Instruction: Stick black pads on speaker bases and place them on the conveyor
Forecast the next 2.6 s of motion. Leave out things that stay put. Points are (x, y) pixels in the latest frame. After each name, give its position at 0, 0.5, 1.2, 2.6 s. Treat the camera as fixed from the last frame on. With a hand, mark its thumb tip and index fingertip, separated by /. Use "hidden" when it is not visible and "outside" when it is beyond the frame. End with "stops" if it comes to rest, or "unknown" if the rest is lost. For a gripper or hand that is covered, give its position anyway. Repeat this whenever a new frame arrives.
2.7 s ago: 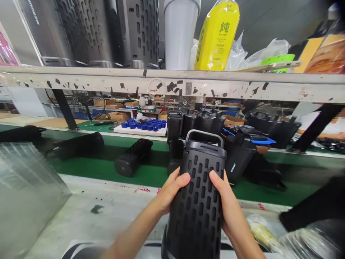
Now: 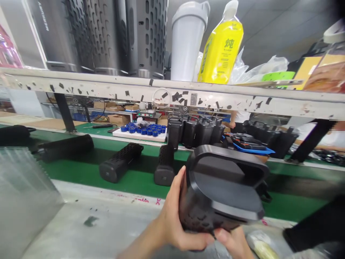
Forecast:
black speaker with handle: (220, 193) (214, 195) (184, 202) outside
black speaker with handle: (232, 172) (232, 172) (232, 172) (207, 153)
left hand: (208, 242)/(180, 170) (212, 233)/(182, 169) (166, 165)/(169, 156) (215, 166)/(196, 154)
right hand: (214, 231)/(196, 199) (216, 217)/(202, 190) (182, 203)/(191, 179) outside

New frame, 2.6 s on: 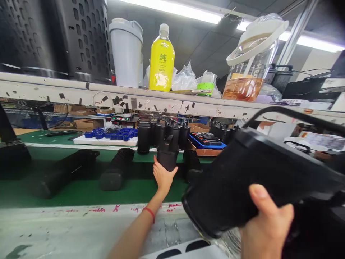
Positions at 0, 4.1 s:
black speaker with handle: (168, 153) (44, 243)
left hand: (174, 164)/(158, 155) (46, 258)/(68, 192)
right hand: (249, 180)/(258, 169) outside

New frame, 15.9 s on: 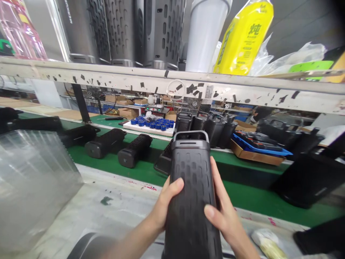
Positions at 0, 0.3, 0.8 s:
black speaker with handle: (191, 198) (187, 202) (189, 204)
right hand: (208, 199)/(212, 159) (196, 191)/(203, 158) (177, 245)/(208, 173)

